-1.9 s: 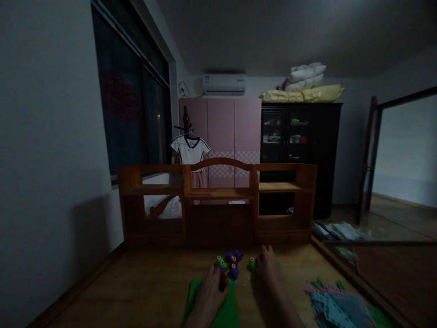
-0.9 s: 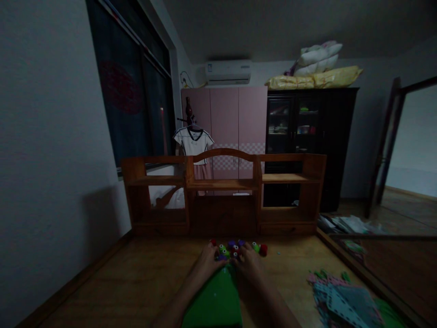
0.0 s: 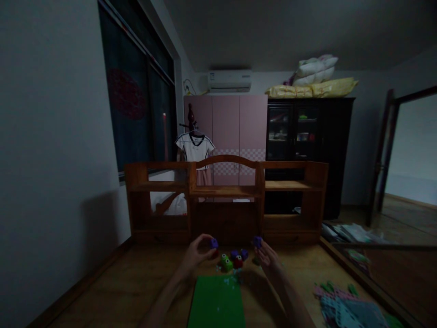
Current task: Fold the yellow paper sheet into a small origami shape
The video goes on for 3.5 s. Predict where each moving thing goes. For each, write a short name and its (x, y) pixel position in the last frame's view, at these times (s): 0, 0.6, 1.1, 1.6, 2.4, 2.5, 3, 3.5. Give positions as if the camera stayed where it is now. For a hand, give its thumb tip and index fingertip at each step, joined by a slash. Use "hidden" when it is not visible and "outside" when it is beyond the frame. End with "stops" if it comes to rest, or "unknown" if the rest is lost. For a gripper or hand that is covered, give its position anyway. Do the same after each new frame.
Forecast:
purple paper punch: (214, 243) (197, 247) (193, 251) (190, 255) stops
purple paper punch: (257, 242) (254, 253) (252, 262) (250, 262) (246, 263) stops
left hand: (215, 250)/(214, 241) (198, 252)/(201, 244) (213, 251)/(214, 244) (226, 258)/(230, 257) outside outside outside outside

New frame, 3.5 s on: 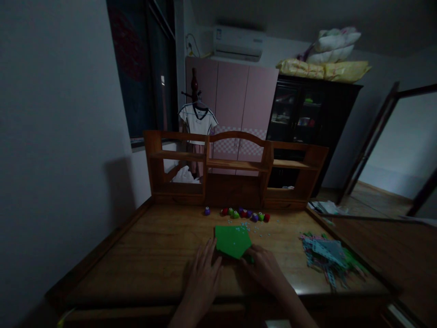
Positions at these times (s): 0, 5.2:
stack of colored paper: (232, 241) (254, 212)
left hand: (219, 268)/(224, 257) (184, 246)/(199, 262)
right hand: (245, 260)/(244, 257) (262, 214)/(262, 214)

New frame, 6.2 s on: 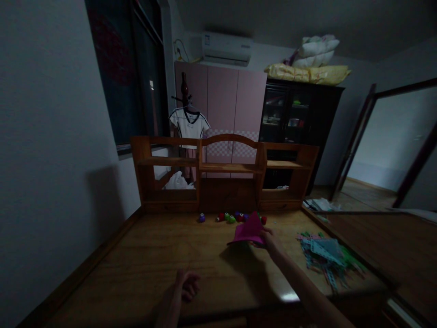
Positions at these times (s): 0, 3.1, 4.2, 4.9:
stack of colored paper: (249, 231) (294, 225) (311, 240) hidden
left hand: (186, 266)/(200, 281) (193, 271)/(197, 286) (193, 278)/(198, 282) unknown
right hand: (258, 234)/(256, 232) (307, 232)/(305, 227) (329, 239)/(321, 235) unknown

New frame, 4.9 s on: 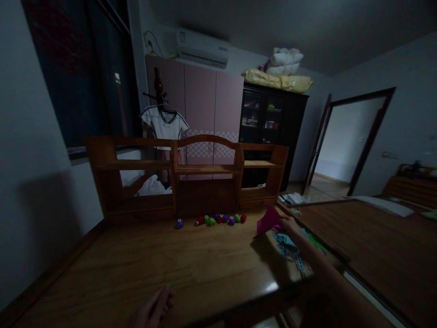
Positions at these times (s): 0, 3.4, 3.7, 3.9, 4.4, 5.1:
stack of colored paper: hidden (228, 211) (217, 236) (209, 254) (212, 256) (214, 255)

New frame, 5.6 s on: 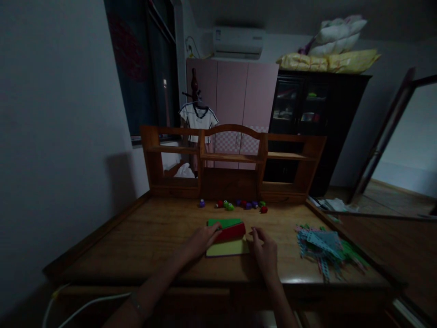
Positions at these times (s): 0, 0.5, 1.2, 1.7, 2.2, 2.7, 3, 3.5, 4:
left hand: (221, 232)/(222, 232) (221, 258)/(228, 235) (217, 252)/(229, 236) (216, 258)/(230, 237) (217, 242)/(229, 233) (227, 250)/(231, 235) (233, 249)/(234, 233) (234, 256)/(233, 234) (237, 252)/(232, 239)
right hand: (256, 232)/(252, 231) (254, 234)/(249, 236) (247, 236)/(244, 244) (243, 239)/(241, 247) (247, 234)/(247, 232) (245, 236)/(244, 236) (241, 240)/(240, 240) (247, 235)/(241, 241) (247, 236)/(245, 241)

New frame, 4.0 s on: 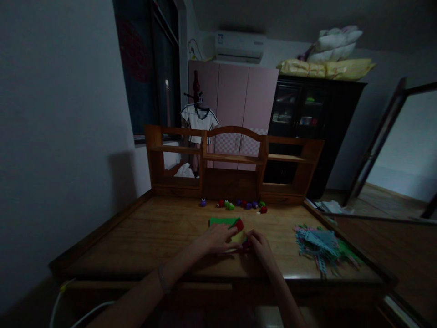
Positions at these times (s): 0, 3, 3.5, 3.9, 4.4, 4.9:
stack of colored paper: (227, 231) (228, 234) (228, 236) (229, 235) (230, 234) (214, 238)
yellow paper sheet: hidden (322, 289) (289, 236) (271, 246) (268, 244) (274, 247)
left hand: (240, 249)/(235, 237) (233, 254)/(233, 246) (217, 228)/(217, 219) unknown
right hand: (249, 233)/(246, 239) (346, 286)/(342, 274) (316, 260)/(307, 256) (290, 250)/(293, 261) (272, 240)/(278, 226) (234, 234)/(230, 229)

